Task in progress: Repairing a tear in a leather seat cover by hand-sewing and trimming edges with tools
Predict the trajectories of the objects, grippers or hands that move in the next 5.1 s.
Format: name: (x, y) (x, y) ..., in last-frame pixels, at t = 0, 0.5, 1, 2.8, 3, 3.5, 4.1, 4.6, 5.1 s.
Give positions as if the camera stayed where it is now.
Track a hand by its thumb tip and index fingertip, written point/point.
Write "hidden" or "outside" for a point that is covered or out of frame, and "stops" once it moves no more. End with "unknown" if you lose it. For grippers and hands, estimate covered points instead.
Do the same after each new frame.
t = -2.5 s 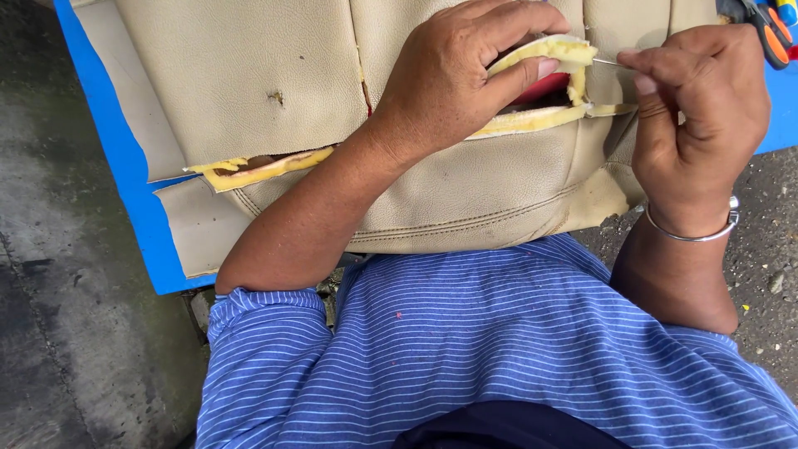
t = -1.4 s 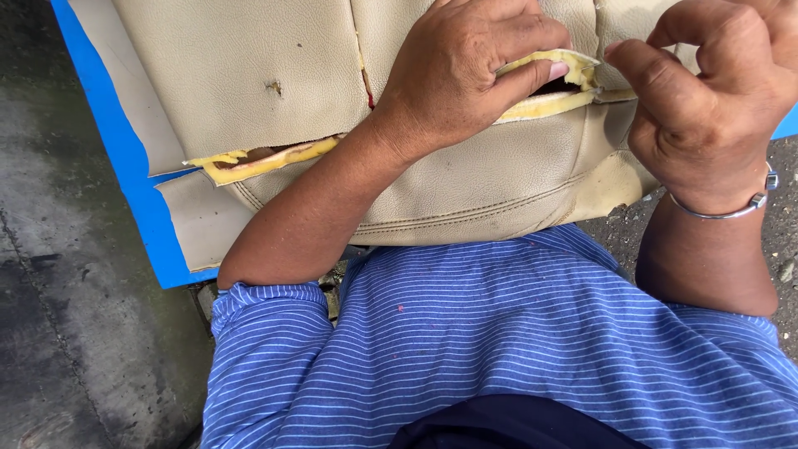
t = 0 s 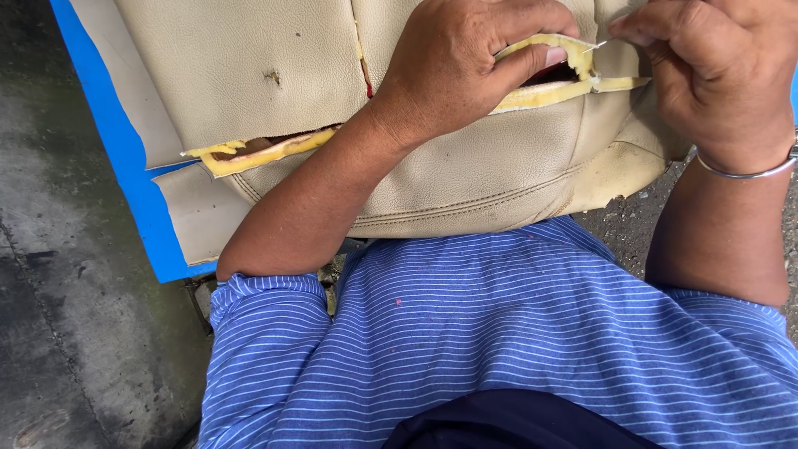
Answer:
beige leather seat cover: (372, 100) (368, 97) (373, 96) (388, 108) (385, 108) (385, 109) (390, 111) (392, 105) (398, 128)
yellow utility knife: hidden hidden hidden (649, 39) (568, 88) (555, 120) (642, 107) (657, 100) (478, 104)
left hand: (560, 51)/(568, 35) (552, 47)/(554, 49) (555, 28)/(558, 10) (457, 71)/(509, 72) (461, 83)/(495, 76) (462, 89)/(491, 84) (462, 89)/(488, 85) (464, 87)/(475, 92) (389, 107)/(372, 80)
right hand: (636, 7)/(621, 22) (638, 28)/(590, 35) (704, 2)/outside (552, 62)/(594, 53) (515, 97)/(519, 88) (523, 104)/(531, 109) (589, 86)/(601, 97) (608, 76)/(621, 91) (428, 92)/(436, 91)

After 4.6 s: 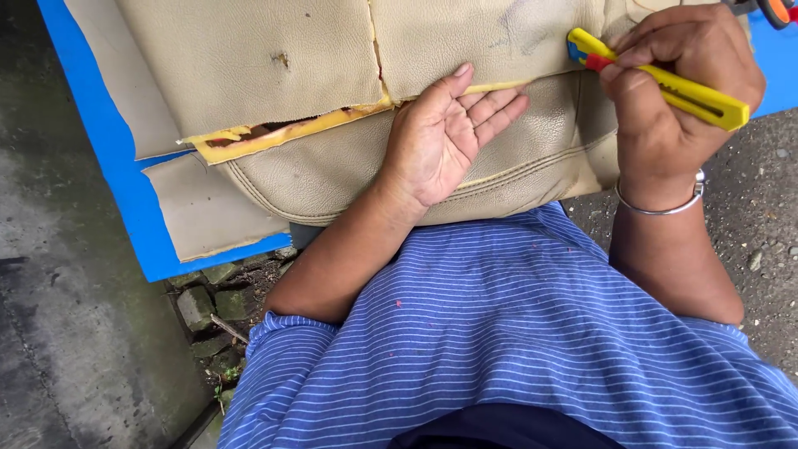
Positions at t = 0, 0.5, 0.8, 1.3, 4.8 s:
beige leather seat cover: (393, 90) (402, 111) (397, 108) (397, 109) (407, 89)
yellow utility knife: (658, 80) (491, 76) (495, 83) (504, 65) (575, 29)
left hand: (466, 72)/(477, 77) (392, 90)/(376, 59) (373, 69)/(363, 84) (387, 60)/(386, 78) (441, 55)/(388, 29)
right hand: (610, 58)/(622, 72) (436, 69)/(444, 68) (453, 72)/(462, 77) (446, 59)/(455, 61) outside/(524, 45)

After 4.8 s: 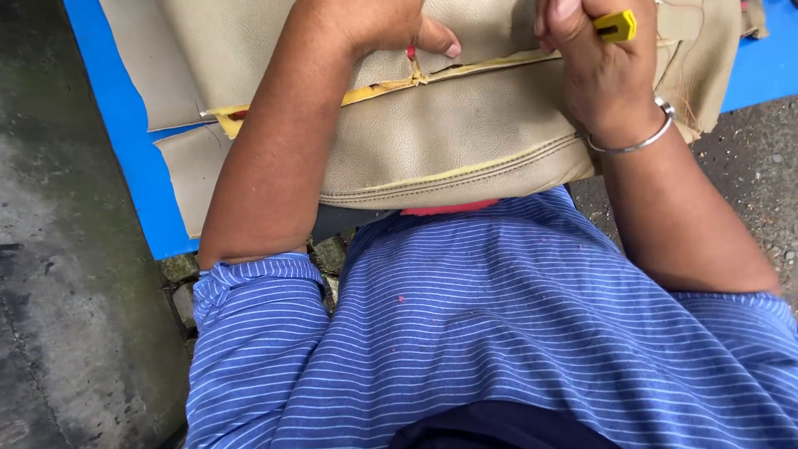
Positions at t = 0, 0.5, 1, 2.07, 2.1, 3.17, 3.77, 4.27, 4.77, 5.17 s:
beige leather seat cover: (426, 87) hidden hidden (415, 81) (417, 82) (384, 118) (415, 105) (418, 101) (419, 102) (430, 98)
yellow utility knife: (608, 27) (688, 49) (692, 42) (588, 73) (580, 67) (405, 77) (400, 25) (481, 41) (467, 58) (472, 53)
small yellow foam crumb: hidden hidden hidden hidden hidden hidden hidden hidden (414, 47) (420, 104)
right hand: outside/(554, 44) outside/(607, 44) (776, 4)/outside (568, 52)/(563, 55) (559, 52)/(557, 45) (384, 100)/(360, 17) (377, 76)/(407, 11) (464, 34)/(468, 16) (471, 48)/(440, 39) (476, 52)/(446, 29)

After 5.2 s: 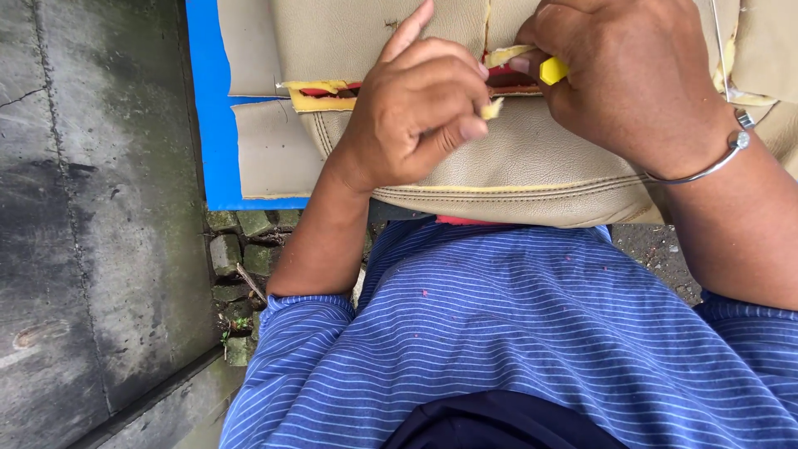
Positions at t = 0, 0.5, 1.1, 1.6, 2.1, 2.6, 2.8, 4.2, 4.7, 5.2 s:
beige leather seat cover: (501, 106) (488, 102) (484, 106) (471, 108) (465, 111) (471, 109) (475, 109) (485, 100) stops
yellow utility knife: (555, 70) (630, 71) (518, 101) (493, 97) (482, 90) (498, 68) (503, 63) outside hidden hidden
small yellow foam crumb: (491, 110) (560, 192) stops
yellow foam strip with white fibres: hidden (467, 78) (466, 54) (460, 61) (463, 45) (471, 39) (477, 38) (473, 119) (483, 144) (476, 149)
left hand: (485, 125)/(477, 121) (446, 62)/(464, 55) (463, 52)/(460, 41) (445, 61)/(454, 40) (455, 53)/(456, 40) (461, 50)/(458, 38) (465, 51)/(460, 36) (464, 123)/(474, 113) (469, 143)/(475, 133) (457, 145)/(460, 135)
right hand: (558, 69)/(534, 42) (535, 97)/(523, 50) (497, 54)/(507, 50) (456, 53)/(494, 53) (480, 44)/(497, 51) (516, 26)/(520, 40) (522, 26)/(529, 36) outside unknown

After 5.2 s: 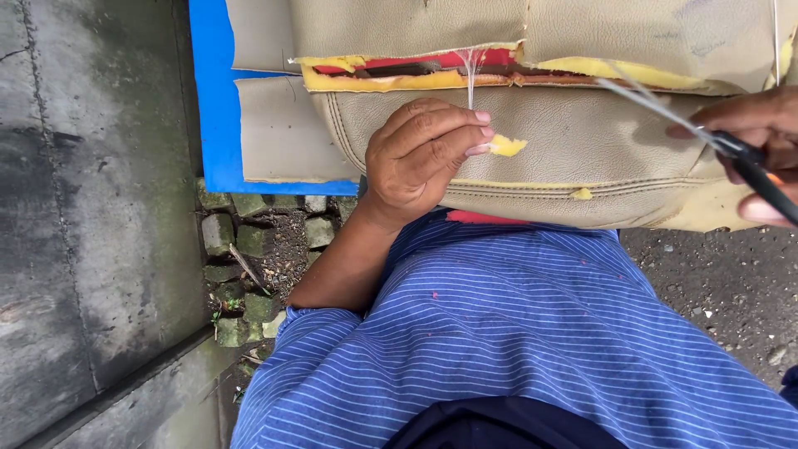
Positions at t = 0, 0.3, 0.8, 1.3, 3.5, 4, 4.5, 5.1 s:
beige leather seat cover: (514, 95) (514, 95) (514, 95) (514, 95) (514, 95) (514, 95) (522, 45) (525, 40)
black and orange scissors: (711, 137) (574, 87) (545, 80) (509, 74) hidden hidden outside outside
yellow foam strip with white fibres: (505, 146) (509, 144) (503, 155) (517, 176) hidden (500, 215) (500, 215) hidden
left hand: (484, 141)/(489, 131) (485, 139)/(493, 129) (481, 146)/(487, 142) (492, 167)/(502, 163) (538, 279)/(564, 243) (591, 150)/(655, 91) (646, 113)/(734, 16) (661, 80)/(745, 7)
right hand: (729, 212)/(666, 132) (607, 101)/(572, 105) (560, 110)/(529, 108) (529, 97)/(504, 103) unknown

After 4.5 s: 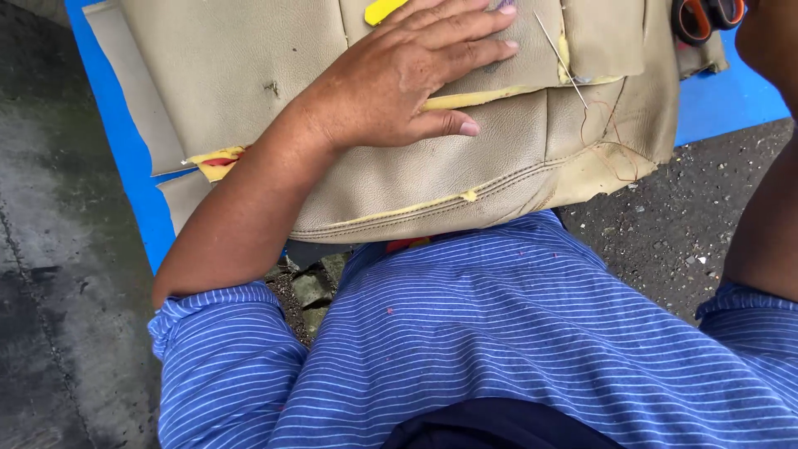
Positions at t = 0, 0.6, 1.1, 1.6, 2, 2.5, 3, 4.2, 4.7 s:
beige leather seat cover: (374, 106) (382, 97) (379, 95) (393, 113) (395, 118) (393, 116) (389, 110) (381, 105) (387, 110)
long needle with thread: (561, 60) (561, 60) (533, 95) (616, 44) (622, 29) (646, 29) (671, 29) (628, 42) (623, 59)
black and orange scissors: (706, 15) outside stops
left hand: (482, 134)/(514, 46) (499, 100)/(524, 35) (520, 79)/(531, 29) (541, 13)/(549, 10) (542, 24)/(550, 23) (547, 29)/(551, 32) (539, 34)/(547, 28) (561, 133)/(539, 75) (542, 139)/(541, 103)
right hand: outside/(742, 8) (618, 60)/(608, 42) (573, 89)/(572, 96) (657, 71)/(633, 59) (696, 26)/(662, 17) unknown

